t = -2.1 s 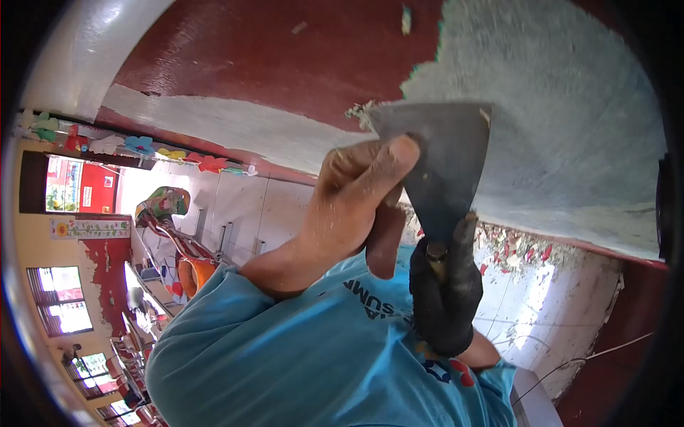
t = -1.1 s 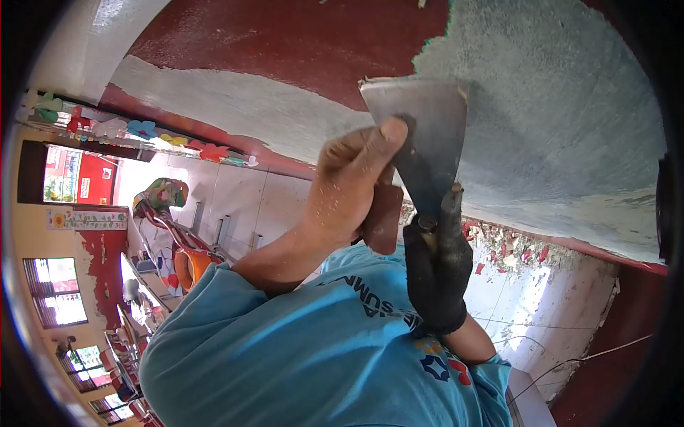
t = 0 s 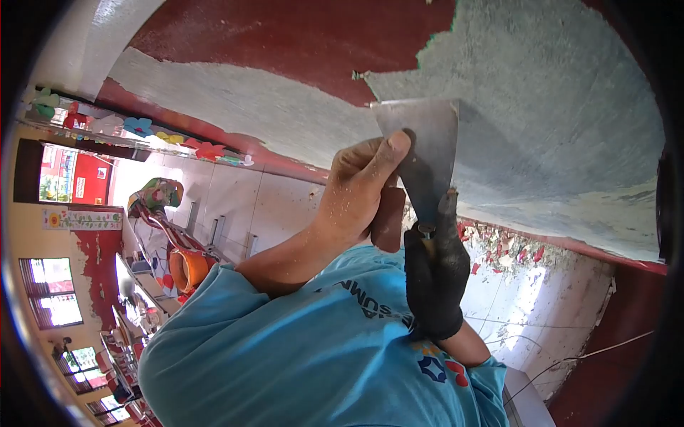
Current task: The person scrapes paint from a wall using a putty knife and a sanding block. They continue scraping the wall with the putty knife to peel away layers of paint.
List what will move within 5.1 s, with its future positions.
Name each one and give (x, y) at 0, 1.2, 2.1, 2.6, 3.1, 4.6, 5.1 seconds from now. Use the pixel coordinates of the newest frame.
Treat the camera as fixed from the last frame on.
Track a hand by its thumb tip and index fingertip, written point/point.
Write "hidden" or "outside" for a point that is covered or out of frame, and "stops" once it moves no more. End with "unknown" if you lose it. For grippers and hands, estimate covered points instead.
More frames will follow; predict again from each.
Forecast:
wide metal putty knife: (423, 176) (414, 171) (400, 167) (395, 166) (437, 176) (430, 175) (413, 158)
reddish-brown sanding block: (388, 218) (379, 212) (366, 208) (362, 202) (384, 234) (382, 222) (370, 208)
left hand: (404, 136)/(414, 175) (391, 134)/(398, 167) (376, 129)/(390, 157) (371, 123)/(387, 146) (413, 148)/(410, 184) (396, 135)/(409, 171) (378, 121)/(394, 155)
right hand: (414, 235)/(450, 186) (405, 229)/(423, 188) (393, 221)/(424, 174) (389, 221)/(416, 178) (425, 234)/(455, 188) (422, 245)/(444, 200) (410, 237)/(430, 187)

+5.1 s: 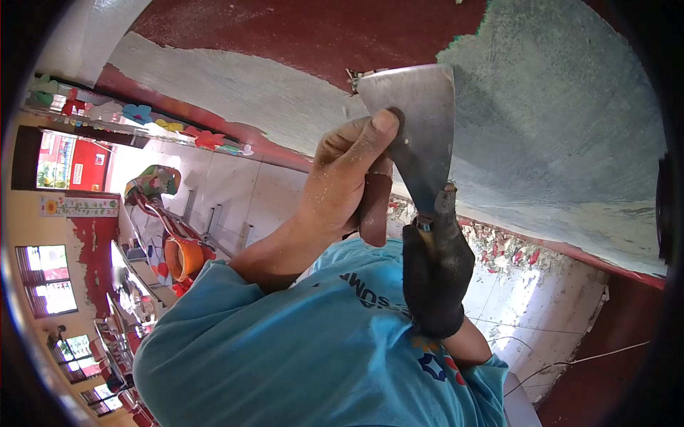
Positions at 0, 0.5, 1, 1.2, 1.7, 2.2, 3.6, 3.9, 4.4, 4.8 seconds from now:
wide metal putty knife: (420, 158) (424, 163) (425, 172) (413, 163) (416, 165) (415, 157) (401, 170) (421, 171) (412, 171) (407, 235)
reddish-brown sanding block: (374, 208) (382, 205) (380, 216) (356, 212) (353, 212) (355, 204) (349, 203) (379, 203) (356, 196) (292, 243)
left hand: (387, 119)/(401, 155) (393, 118)/(415, 150) (399, 143)/(401, 177) (375, 130)/(381, 173) (373, 127)/(378, 173) (377, 124)/(374, 165) (370, 121)/(383, 157) (397, 133)/(413, 158) (371, 120)/(389, 167) (295, 222)/(295, 233)
right hand: (412, 237)/(435, 188) (420, 230)/(450, 175) (411, 232)/(445, 192) (414, 227)/(448, 186) (403, 236)/(444, 196) (408, 229)/(443, 189) (405, 219)/(433, 180) (411, 221)/(445, 190) (401, 225)/(441, 186) (403, 265)/(421, 244)

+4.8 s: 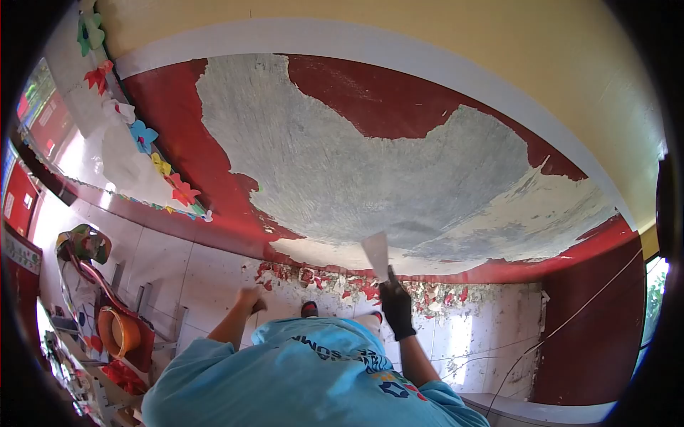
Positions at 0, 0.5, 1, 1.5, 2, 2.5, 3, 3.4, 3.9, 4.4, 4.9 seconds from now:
wide metal putty knife: (379, 264) (466, 170) (364, 296) (412, 297) (332, 159) (400, 313) (378, 295) (347, 224) (349, 163) (253, 186) (335, 214)
reddish-brown sanding block: (259, 305) (261, 376) (274, 391) (256, 365) (234, 372) (237, 368) (236, 332) (250, 313) (235, 369) (231, 364) (231, 363)
left hand: (260, 284)/(261, 295) (253, 363)/(257, 370) (260, 379)/(267, 385) (246, 350)/(252, 355) (231, 351)/(231, 353) (228, 352)/(232, 356) (232, 315)/(232, 323) (252, 295)/(248, 301) (231, 356)/(232, 361) (225, 352)/(229, 357) (227, 351)/(230, 355)
right hand: (382, 286)/(390, 268) (479, 204)/(479, 179) (373, 304)/(365, 288) (418, 320)/(418, 307) (345, 190)/(347, 179) (377, 313)/(382, 307) (378, 306)/(378, 302) (362, 257)/(364, 237) (359, 200)/(365, 175) (279, 212)/(275, 195) (349, 252)/(359, 225)

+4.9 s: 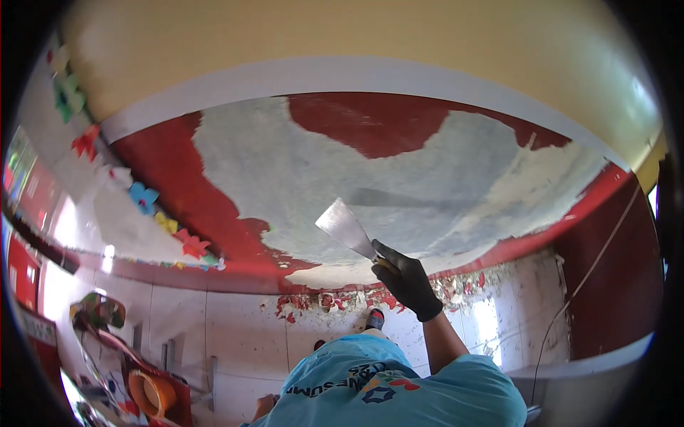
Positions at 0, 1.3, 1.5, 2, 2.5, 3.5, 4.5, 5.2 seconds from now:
wide metal putty knife: (355, 237) (450, 213) (451, 217) (446, 217) (442, 222) (485, 232) (506, 206) (515, 192)
reddish-brown sanding block: (276, 400) (291, 351) (286, 348) (275, 341) hidden hidden (320, 325) (490, 243)
left hand: (269, 390)/(273, 393) (291, 338)/(287, 344) (286, 339)/(282, 337) (273, 332)/(269, 333) (286, 358)/(281, 358) (320, 307)/(315, 306) (319, 317)/(321, 320) (496, 220)/(491, 220)
right hand: (376, 269)/(379, 242) (454, 235)/(457, 216) (456, 236)/(457, 223) (451, 233)/(445, 235) (453, 242)/(446, 237) (487, 256)/(485, 244) (507, 233)/(510, 215) (520, 215)/(516, 200)

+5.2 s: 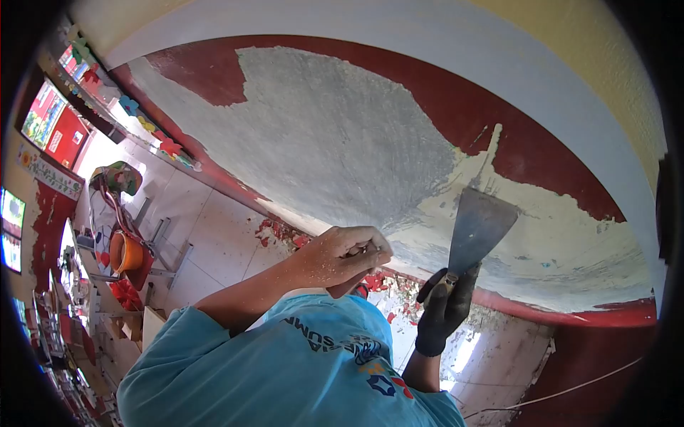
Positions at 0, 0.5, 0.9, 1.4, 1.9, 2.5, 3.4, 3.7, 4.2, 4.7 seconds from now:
wide metal putty knife: (470, 240) (465, 222) (476, 226) (485, 225) (480, 228) (478, 227) (483, 219) (481, 219) (468, 226) (470, 220)
reddish-brown sanding block: (347, 281) (399, 270) (421, 268) (430, 261) (430, 261) (428, 262) (433, 256) (434, 251) (424, 258) (424, 247)
left hand: (383, 258)/(385, 253) (442, 217)/(431, 238) (465, 198)/(458, 231) (470, 196)/(456, 237) (471, 193)/(467, 228) (475, 193)/(464, 228) (481, 182)/(467, 216) (478, 184)/(466, 220) (464, 191)/(459, 219) (460, 181)/(457, 211)
right hand: (445, 281)/(469, 254) (433, 271)/(468, 236) (444, 282)/(482, 246) (453, 287)/(490, 249) (448, 287)/(489, 252) (446, 288)/(482, 252) (452, 280)/(488, 243) (451, 280)/(488, 242) (434, 283)/(472, 246) (444, 277)/(480, 238)

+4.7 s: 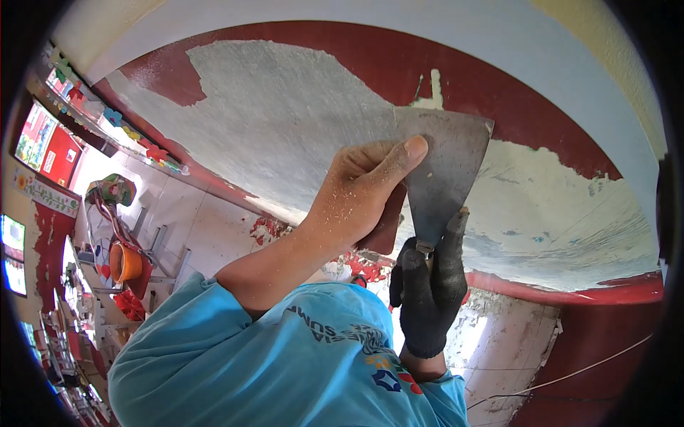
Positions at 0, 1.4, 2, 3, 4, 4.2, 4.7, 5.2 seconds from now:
wide metal putty knife: (436, 190) (407, 192) (375, 185) (373, 179) (366, 184) (364, 173) (358, 169) (355, 180)
reddish-brown sanding block: (384, 222) (357, 222) (337, 220) (349, 218) (341, 221) (341, 212) (334, 206) (330, 213)
left hand: (415, 146)/(418, 181) (385, 150)/(389, 188) (374, 149)/(377, 165) (366, 137)/(362, 149) (367, 145)/(361, 143) (362, 137)/(359, 138) (359, 133)/(352, 138) (357, 141)/(344, 147)
right hand: (416, 255)/(453, 210) (390, 261)/(425, 217) (384, 251)/(400, 203) (387, 240)/(395, 197) (375, 236)/(386, 199) (371, 232)/(384, 189) (366, 230)/(378, 190) (360, 229)/(373, 187)

